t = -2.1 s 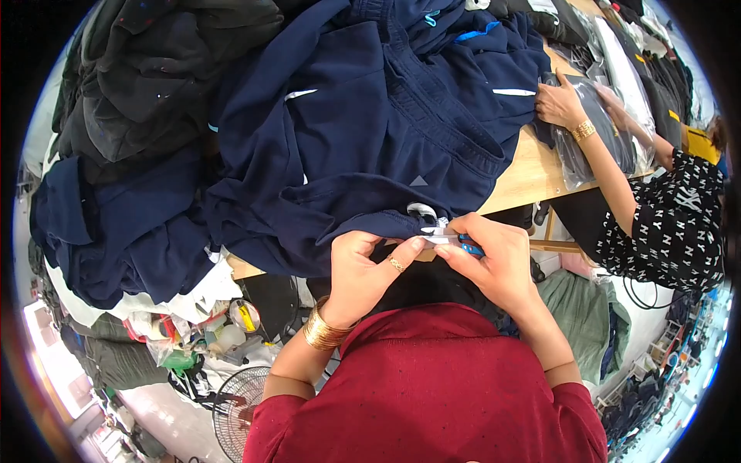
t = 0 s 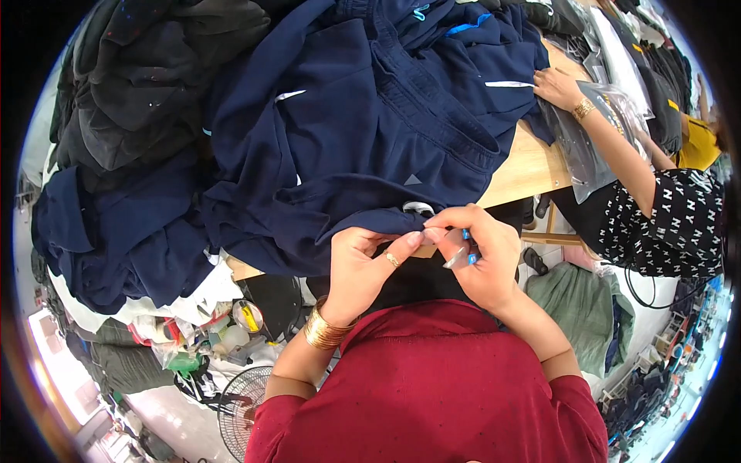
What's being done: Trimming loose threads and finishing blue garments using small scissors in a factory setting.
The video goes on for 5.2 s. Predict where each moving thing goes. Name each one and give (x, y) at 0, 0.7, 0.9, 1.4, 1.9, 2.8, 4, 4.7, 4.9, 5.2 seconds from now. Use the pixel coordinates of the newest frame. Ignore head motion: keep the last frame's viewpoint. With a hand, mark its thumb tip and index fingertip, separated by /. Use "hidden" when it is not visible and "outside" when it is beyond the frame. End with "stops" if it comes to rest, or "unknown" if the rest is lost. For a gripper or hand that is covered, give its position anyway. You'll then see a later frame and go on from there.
blue-handled thread snips: (463, 249) (456, 234) (456, 234) (459, 234) (492, 206) (509, 203) (548, 165) (447, 157) (462, 205) (465, 191)
navy track pants with white trim: (347, 168) (347, 167) (348, 167) (348, 166) (349, 163) (365, 150) (335, 166) (341, 141) (367, 137) (393, 133)
left hand: (416, 238)/(419, 225) (413, 235)/(413, 221) (414, 235)/(414, 221) (413, 236)/(415, 224) (376, 221)/(382, 204) (409, 280)/(418, 288) (331, 202)/(325, 194) (398, 174)/(410, 167) (439, 174)/(441, 183) (401, 123)/(416, 132)
right hand: (433, 232)/(436, 220) (441, 242)/(456, 220) (441, 244)/(456, 223) (442, 237)/(453, 229) (463, 201)/(456, 219) (473, 194)/(474, 199) (530, 147)/(526, 155) (430, 160)/(437, 139) (455, 207)/(462, 173) (450, 196)/(468, 156)

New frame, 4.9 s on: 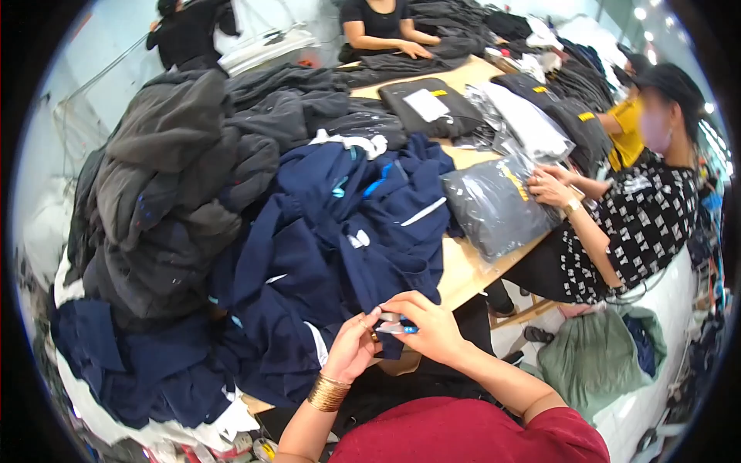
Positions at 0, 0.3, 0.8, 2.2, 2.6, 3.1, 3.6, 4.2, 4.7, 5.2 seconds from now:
blue-handled thread snips: (397, 328) (391, 319) (382, 330) (413, 321) stops
navy track pants with white trim: (318, 301) (331, 295) (348, 283) (323, 294) stops
left hand: (374, 312)/(379, 317) (335, 287)/(347, 290) (315, 307)/(324, 309) (381, 327)/(372, 314) (383, 327)/(373, 311) (382, 328)/(373, 314) (383, 326)/(374, 313) (382, 327)/(372, 314) stops
right hand: (394, 331)/(388, 306) (381, 325)/(383, 295) (387, 335)/(387, 325) (404, 334)/(412, 310) stops

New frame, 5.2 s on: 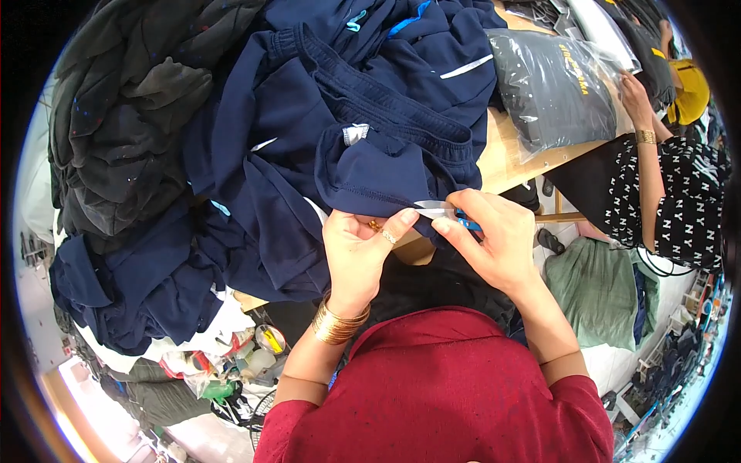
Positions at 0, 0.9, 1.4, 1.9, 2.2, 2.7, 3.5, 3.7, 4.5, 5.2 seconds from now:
blue-handled thread snips: (449, 214) (449, 215) (445, 215) (446, 215) (448, 214) (491, 201) (435, 181) (432, 182) (439, 228) (440, 224)
left hand: (410, 216)/(390, 189) (407, 217)/(389, 191) (407, 218)/(391, 195) (409, 218)/(392, 195) (410, 218)/(394, 195) (369, 208)/(343, 180) (364, 208)/(355, 179) (399, 231)/(376, 193) (389, 228)/(386, 210) (383, 223)/(384, 200)
right hand: (435, 222)/(455, 209) (438, 222)/(455, 203) (433, 223)/(450, 205) (435, 222)/(452, 206) (436, 220)/(452, 205) (460, 206)/(472, 187) (401, 204)/(404, 202) (398, 198)/(402, 199) (420, 239)/(441, 216) (420, 235)/(443, 217)

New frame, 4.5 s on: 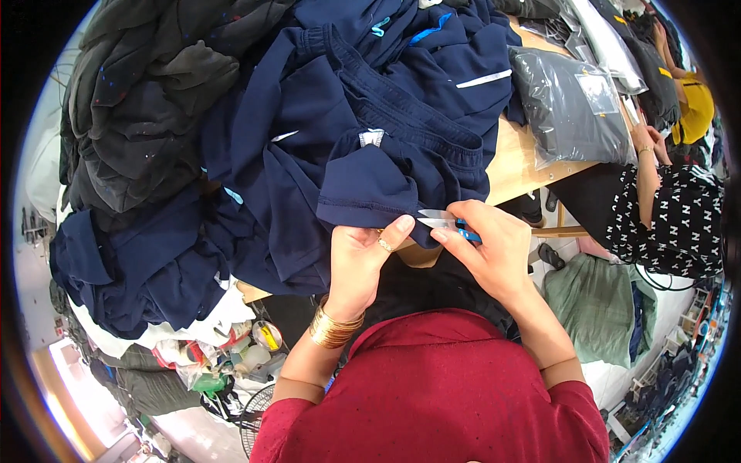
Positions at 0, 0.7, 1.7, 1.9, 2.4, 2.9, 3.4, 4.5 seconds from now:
blue-handled thread snips: (452, 225) (453, 221) (457, 220) (450, 228) (513, 178) (437, 144) (525, 165) (503, 210)
left hand: (405, 221)/(402, 204) (400, 216)/(401, 195) (400, 219)/(397, 193) (402, 226)/(397, 201) (339, 279)/(339, 269) (364, 161)/(355, 138) (379, 193)/(353, 180) (366, 262)/(362, 251)
right hand: (434, 234)/(454, 213) (434, 230)/(456, 214) (436, 227)/(457, 218) (438, 233)/(454, 219) (494, 173)/(496, 165) (419, 163)/(424, 149) (485, 178)/(484, 167) (482, 209)/(478, 207)

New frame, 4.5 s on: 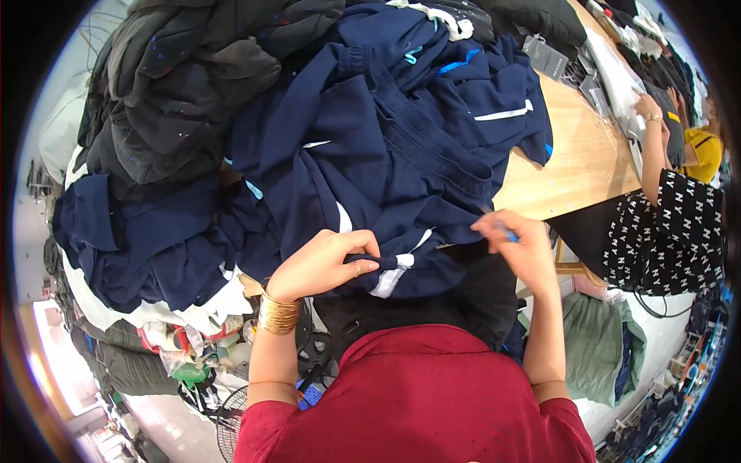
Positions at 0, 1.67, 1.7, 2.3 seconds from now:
blue-handled thread snips: (505, 233) (467, 219) (468, 219) (501, 220)
left hand: (374, 266)/(371, 256) (411, 252)/(411, 253) (411, 252)/(411, 253) (419, 234)/(426, 223)
right hand: (486, 230)/(482, 228) (426, 251)/(431, 231) (426, 252)/(430, 229) (450, 231)/(454, 215)

